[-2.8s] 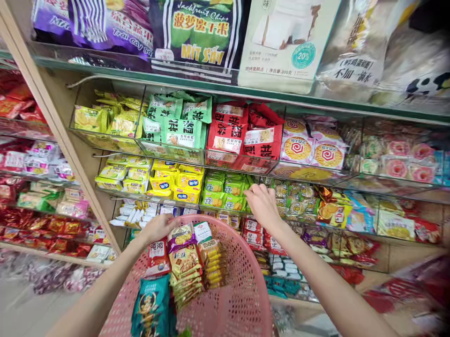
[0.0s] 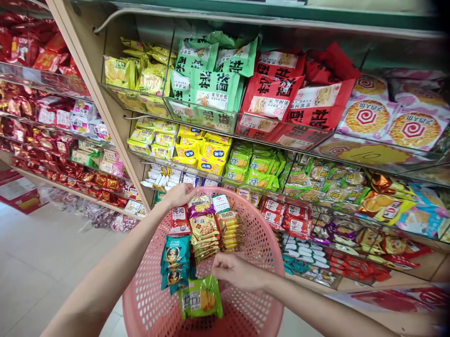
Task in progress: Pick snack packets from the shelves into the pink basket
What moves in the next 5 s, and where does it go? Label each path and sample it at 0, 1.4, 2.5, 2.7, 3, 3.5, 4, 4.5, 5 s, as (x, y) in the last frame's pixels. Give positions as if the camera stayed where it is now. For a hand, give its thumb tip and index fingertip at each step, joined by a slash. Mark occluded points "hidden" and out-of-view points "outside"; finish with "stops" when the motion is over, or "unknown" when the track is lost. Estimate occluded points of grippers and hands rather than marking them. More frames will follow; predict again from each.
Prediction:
pink plastic basket: (204, 271) (204, 269) (206, 253) (206, 253) (206, 252) (208, 249) (206, 259) (206, 266) (207, 268)
green cracker packet: (200, 299) (192, 298) (192, 284) (193, 283) (194, 282) (199, 278) (194, 292) hidden hidden
green cracker packet: hidden hidden hidden hidden hidden (272, 169) (242, 200) (199, 301) (187, 301)
right hand: (210, 273)/(215, 276) (203, 281)/(201, 279) (280, 173)/(276, 174) (277, 173)/(275, 177) (276, 174)/(274, 178) (271, 163)/(268, 169) (260, 191)/(261, 198) (217, 276)/(218, 277) (202, 279)/(201, 275)

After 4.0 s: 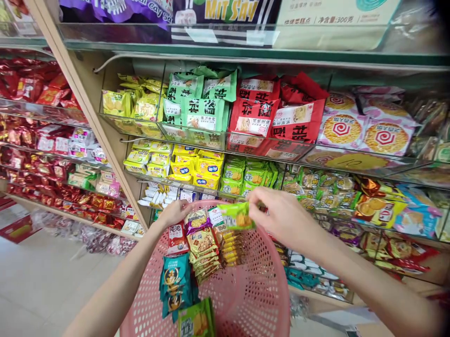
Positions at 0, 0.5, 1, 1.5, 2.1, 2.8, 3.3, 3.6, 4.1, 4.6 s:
pink plastic basket: (207, 281) (207, 290) (208, 292) (207, 285) (209, 273) (208, 269) (207, 268) (207, 268) (207, 268) (201, 281)
green cracker packet: (236, 216) (200, 332) (188, 334) (189, 329) (197, 311) (206, 302) (205, 300) (204, 300) (202, 302) (189, 323)
green cracker packet: hidden hidden hidden hidden hidden hidden (249, 169) (247, 169) (237, 167) (247, 216)
right hand: (252, 206)/(254, 213) (218, 300)/(219, 302) (203, 305)/(201, 301) (206, 311)/(206, 314) (225, 244)/(224, 251) (245, 170)/(244, 173) (243, 169)/(241, 173) (243, 167)/(241, 171) (250, 162)/(246, 166) (266, 206)/(266, 213)

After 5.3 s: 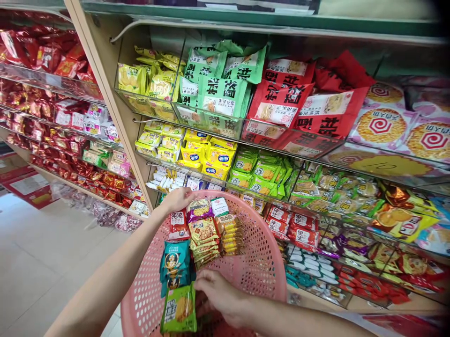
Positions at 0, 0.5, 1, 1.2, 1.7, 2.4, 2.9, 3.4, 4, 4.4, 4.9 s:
pink plastic basket: (204, 272) (203, 270) (203, 265) (205, 262) (206, 256) (205, 256) (206, 257) (202, 260) (204, 275) stops
green cracker packet: (179, 309) (178, 308) (178, 301) (179, 295) (195, 288) (196, 286) (195, 288) (178, 294) hidden hidden hidden
green cracker packet: hidden hidden hidden hidden hidden (261, 163) (262, 161) (256, 161) (182, 307) (170, 311) (170, 307)
right hand: (194, 287)/(195, 285) (194, 289)/(193, 288) (201, 281)/(209, 290) (229, 216)/(233, 226) (260, 157)/(259, 157) (257, 156)/(254, 158) (262, 152)/(258, 156) (276, 154)/(270, 159) (199, 269)/(203, 278) (190, 278)/(189, 284) (189, 278)/(190, 282)

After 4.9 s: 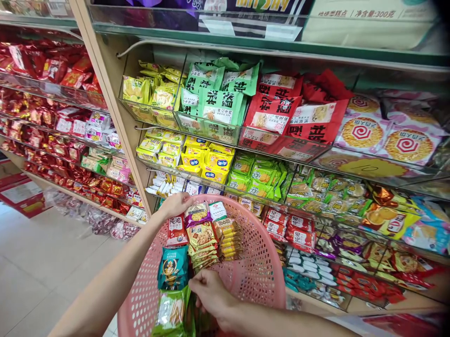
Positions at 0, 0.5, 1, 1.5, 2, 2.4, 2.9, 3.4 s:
pink plastic basket: (202, 277) (200, 266) (199, 259) (200, 261) (200, 261) (200, 262) (196, 269) (200, 280)
green cracker packet: (172, 312) (170, 295) (174, 288) (174, 289) (174, 290) (173, 290) (169, 301) (170, 313)
green cracker packet: hidden hidden hidden hidden (261, 174) (257, 173) (266, 173) (220, 257)
right hand: (191, 281)/(192, 286) (225, 234)/(220, 237) (277, 173)/(272, 171) (278, 172)/(274, 172) (280, 172)/(275, 170) (270, 168)/(268, 169) (281, 172)/(281, 172) (232, 247)/(231, 254)

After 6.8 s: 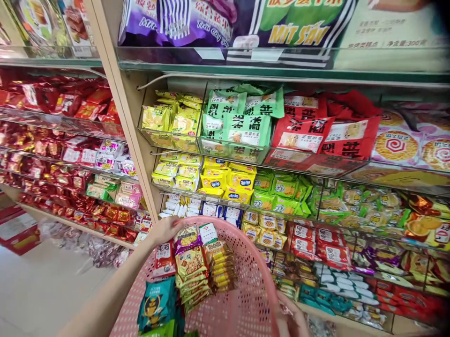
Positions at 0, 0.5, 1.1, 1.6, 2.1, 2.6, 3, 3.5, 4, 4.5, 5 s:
pink plastic basket: (199, 292) (189, 288) (190, 284) (192, 278) (189, 276) (186, 277) (186, 275) (185, 277) (173, 290) (172, 297) (172, 297)
green cracker packet: (160, 331) hidden hidden hidden hidden hidden hidden (150, 296) (136, 312) (134, 319) (134, 322)
yellow snack packet with blue logo: (241, 181) (241, 181) (241, 181) (241, 181) (241, 181) (235, 180) (233, 180) (213, 177) (184, 236) (197, 306) (194, 311)
left hand: (185, 222)/(178, 229) (189, 222)/(183, 227) (191, 221)/(185, 226) (191, 217)/(184, 222) (183, 214)/(178, 219) (182, 215)/(176, 220) (181, 214)/(176, 219) (182, 213)/(177, 218) (182, 213)/(178, 218) (183, 216)/(177, 220) (182, 217)/(177, 220)

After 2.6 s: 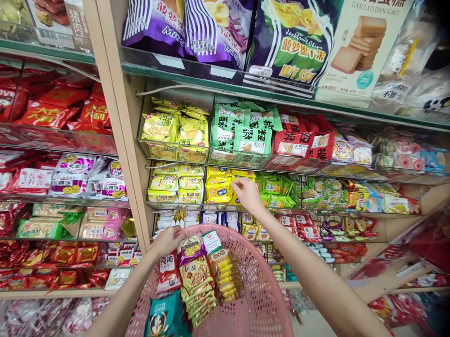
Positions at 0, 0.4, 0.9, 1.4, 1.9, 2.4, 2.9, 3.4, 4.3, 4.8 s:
pink plastic basket: (209, 299) (209, 296) (208, 299) (200, 320) (200, 327) (200, 328) (200, 329) (203, 335) stops
yellow snack packet with blue logo: (238, 185) (237, 185) (221, 185) (216, 250) (234, 323) (230, 331) outside outside (219, 336) outside
right hand: (233, 184)/(231, 187) (232, 181)/(230, 184) (234, 176)/(232, 180) (232, 233)/(232, 239) (239, 314)/(242, 314) (228, 330)/(234, 330) outside (213, 328)/(216, 327) outside/(226, 326) (227, 334)/(216, 318)

